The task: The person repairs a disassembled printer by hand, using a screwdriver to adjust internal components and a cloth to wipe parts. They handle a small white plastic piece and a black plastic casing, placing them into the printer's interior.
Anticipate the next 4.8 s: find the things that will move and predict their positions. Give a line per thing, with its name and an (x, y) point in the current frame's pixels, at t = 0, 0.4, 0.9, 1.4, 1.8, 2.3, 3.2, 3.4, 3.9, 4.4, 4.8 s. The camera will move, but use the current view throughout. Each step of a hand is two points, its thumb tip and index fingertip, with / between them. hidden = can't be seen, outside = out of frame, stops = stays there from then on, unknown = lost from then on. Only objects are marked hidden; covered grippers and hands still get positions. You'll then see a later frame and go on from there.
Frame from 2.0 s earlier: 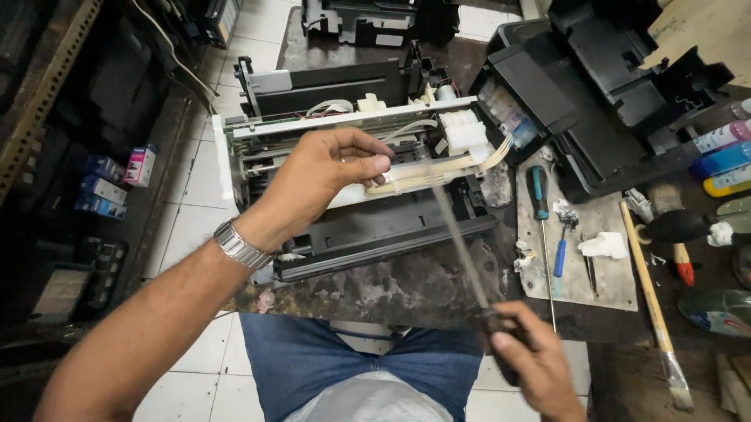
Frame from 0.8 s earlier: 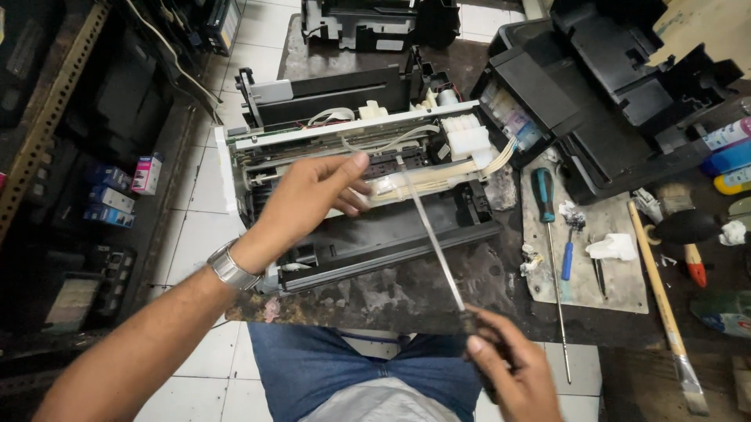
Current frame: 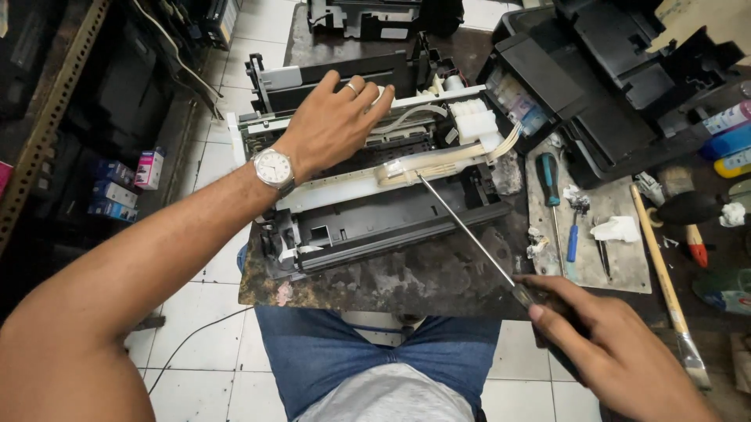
black-handled long screwdriver: (512, 284) (486, 258) (458, 228) (440, 221) (436, 220) (432, 218) stops
left hand: (366, 122)/(390, 87) (368, 120)/(391, 86) (368, 128)/(392, 79) (369, 127)/(382, 80) (370, 127)/(383, 80) (366, 126)/(386, 83) (402, 148)/(391, 147) (394, 150)/(400, 148) (380, 146)/(395, 66) (382, 147)/(388, 77) (385, 147)/(389, 76)
right hand: (527, 306)/(514, 286) (501, 277)/(494, 256) (474, 249)/(468, 233) (451, 242)/(450, 219) (448, 239)/(447, 219) (442, 238)/(441, 216) (441, 239)/(447, 213) (422, 297)/(447, 241) (436, 274)/(445, 237) (447, 256)/(433, 244) (418, 284)/(481, 215)

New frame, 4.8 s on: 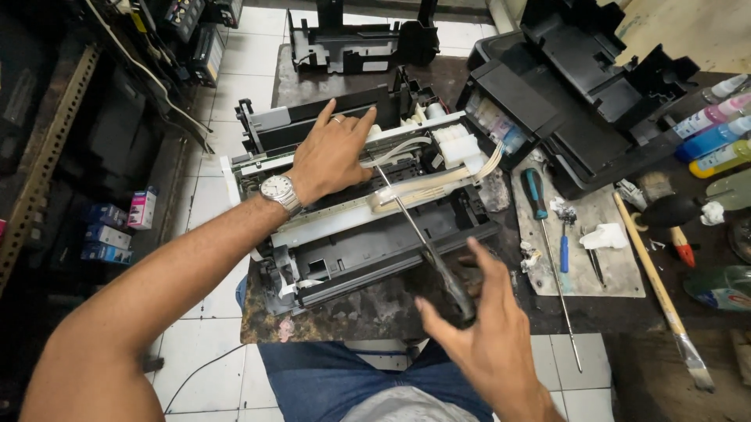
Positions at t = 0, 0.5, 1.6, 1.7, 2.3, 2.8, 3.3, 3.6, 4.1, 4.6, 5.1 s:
left hand: (376, 175)/(375, 109) (384, 178)/(375, 109) (365, 166)/(376, 100) (363, 164)/(378, 101) (361, 160)/(377, 103) (354, 150)/(387, 105) (365, 167)/(378, 117) (365, 151)/(373, 134) (351, 139)/(377, 127) (352, 145)/(383, 129) (366, 145)/(393, 118)
right hand: (420, 310)/(474, 238) (446, 275)/(439, 258) (441, 274)/(435, 250) (440, 274)/(436, 251) (430, 281)/(439, 263) (428, 280)/(440, 263) (429, 280)/(438, 262) (429, 280)/(440, 260) (427, 279)/(436, 251) (432, 268)/(429, 253) (422, 286)/(428, 252)

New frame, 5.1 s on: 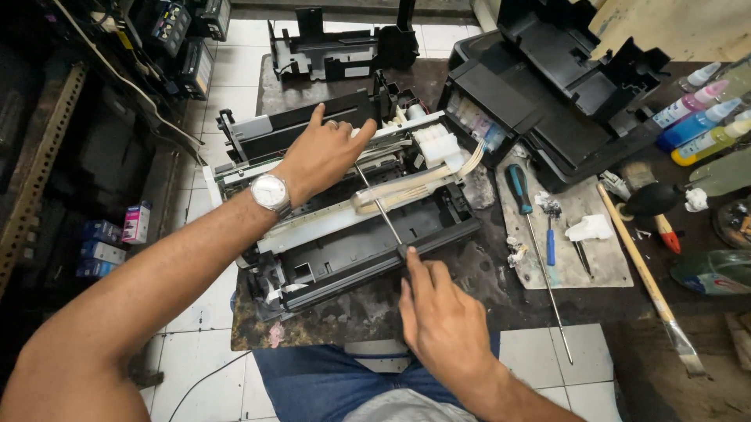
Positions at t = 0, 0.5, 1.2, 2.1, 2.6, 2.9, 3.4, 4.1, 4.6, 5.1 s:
left hand: (347, 149)/(372, 121) (354, 147)/(378, 124) (342, 157)/(369, 132) (344, 139)/(357, 115) (340, 130)/(350, 110) (341, 134)/(351, 113) (340, 147)/(351, 110) (337, 149)/(351, 110) (335, 149)/(349, 110) (335, 150)/(350, 116)
right hand: (404, 285)/(408, 251) (402, 284)/(409, 249) (398, 283)/(421, 242) (414, 296)/(412, 259) (400, 304)/(417, 246) (393, 291)/(399, 254) (417, 298)/(423, 267) (414, 291)/(417, 260) (414, 291)/(416, 261) (416, 283)/(420, 259)

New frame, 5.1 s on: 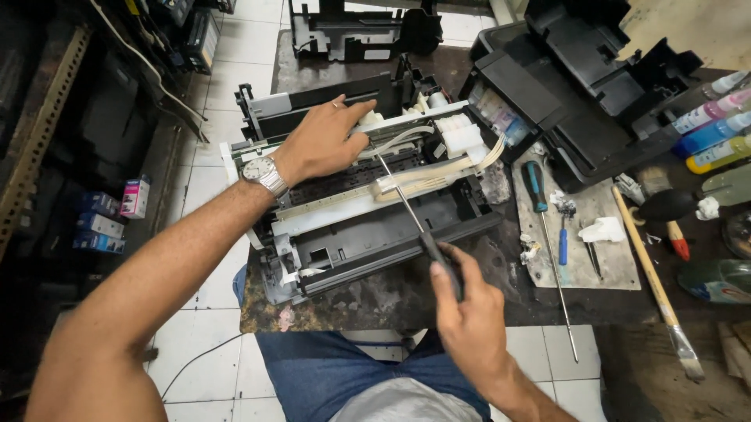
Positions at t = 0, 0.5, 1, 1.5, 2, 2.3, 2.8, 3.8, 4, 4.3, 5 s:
right hand: (436, 273)/(440, 250) (446, 304)/(428, 252) (433, 272)/(437, 245) (437, 287)/(434, 248) (443, 288)/(448, 255) (443, 284)/(448, 254) (450, 283)/(435, 250) (440, 285)/(443, 255) (438, 285)/(443, 256) (456, 293)/(425, 259) (429, 281)/(440, 252)

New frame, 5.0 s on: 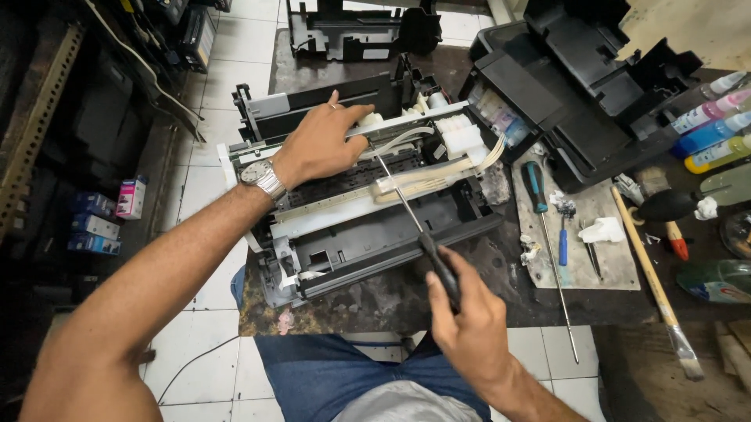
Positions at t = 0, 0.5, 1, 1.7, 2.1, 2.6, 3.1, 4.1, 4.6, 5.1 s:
black-handled long screwdriver: (420, 230) (420, 232) (418, 232) (417, 231) (451, 257) (598, 321) (514, 252) (505, 246) stops
white tissue cloth: (602, 231) (602, 231) (602, 231) (602, 231) (602, 231) (602, 231) (602, 231) (609, 210) (548, 246) (538, 277)
left hand: (356, 138)/(373, 105) (354, 134)/(368, 101) (356, 134)/(372, 109) (357, 140)/(376, 112) (356, 128)/(374, 106) (348, 156)/(393, 118) (370, 264)/(378, 234) (376, 268)/(379, 236) (556, 277)/(548, 223) (552, 280)/(548, 256)
right hand: (431, 283)/(442, 255) (426, 281)/(433, 247) (440, 260)/(429, 252) (430, 257)/(429, 245) (467, 295)/(462, 263) (606, 369)/(610, 345) (500, 283)/(506, 259) (632, 219)/(627, 213) (563, 261)/(567, 246) (546, 293)/(548, 289)

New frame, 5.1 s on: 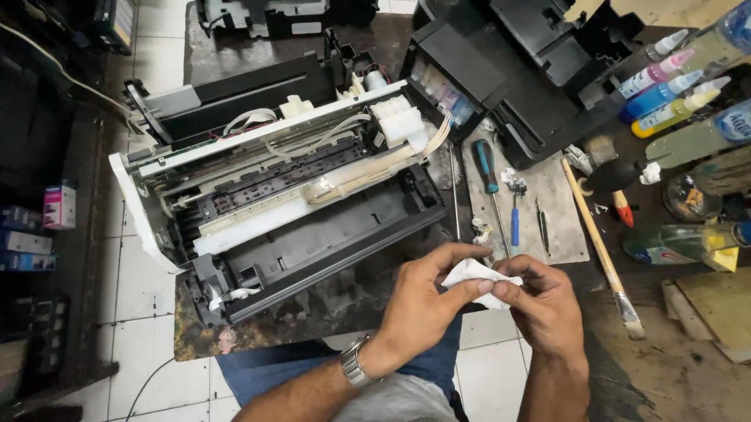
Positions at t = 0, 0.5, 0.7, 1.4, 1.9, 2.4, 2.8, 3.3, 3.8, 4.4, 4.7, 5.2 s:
white tissue cloth: (479, 279) (484, 269) (480, 278) hidden hidden hidden hidden (500, 192) (509, 253) stops
left hand: (492, 282)/(489, 254) (471, 280)/(447, 228) (458, 292)/(460, 269) (295, 278)/(296, 241) (301, 221)/(323, 202) (303, 214)/(323, 204) (302, 215)/(324, 200) (296, 239)/(325, 218) (80, 293)/(90, 284) (126, 313)/(113, 289) (110, 324)/(137, 308) (138, 313)/(134, 300)
right hand: (494, 285)/(497, 280) (498, 280)/(502, 278) (479, 274)/(482, 274) (365, 191)/(356, 190) (385, 191)/(383, 192) (382, 195)/(380, 199) (395, 194)/(394, 195) (511, 203)/(511, 201) unknown

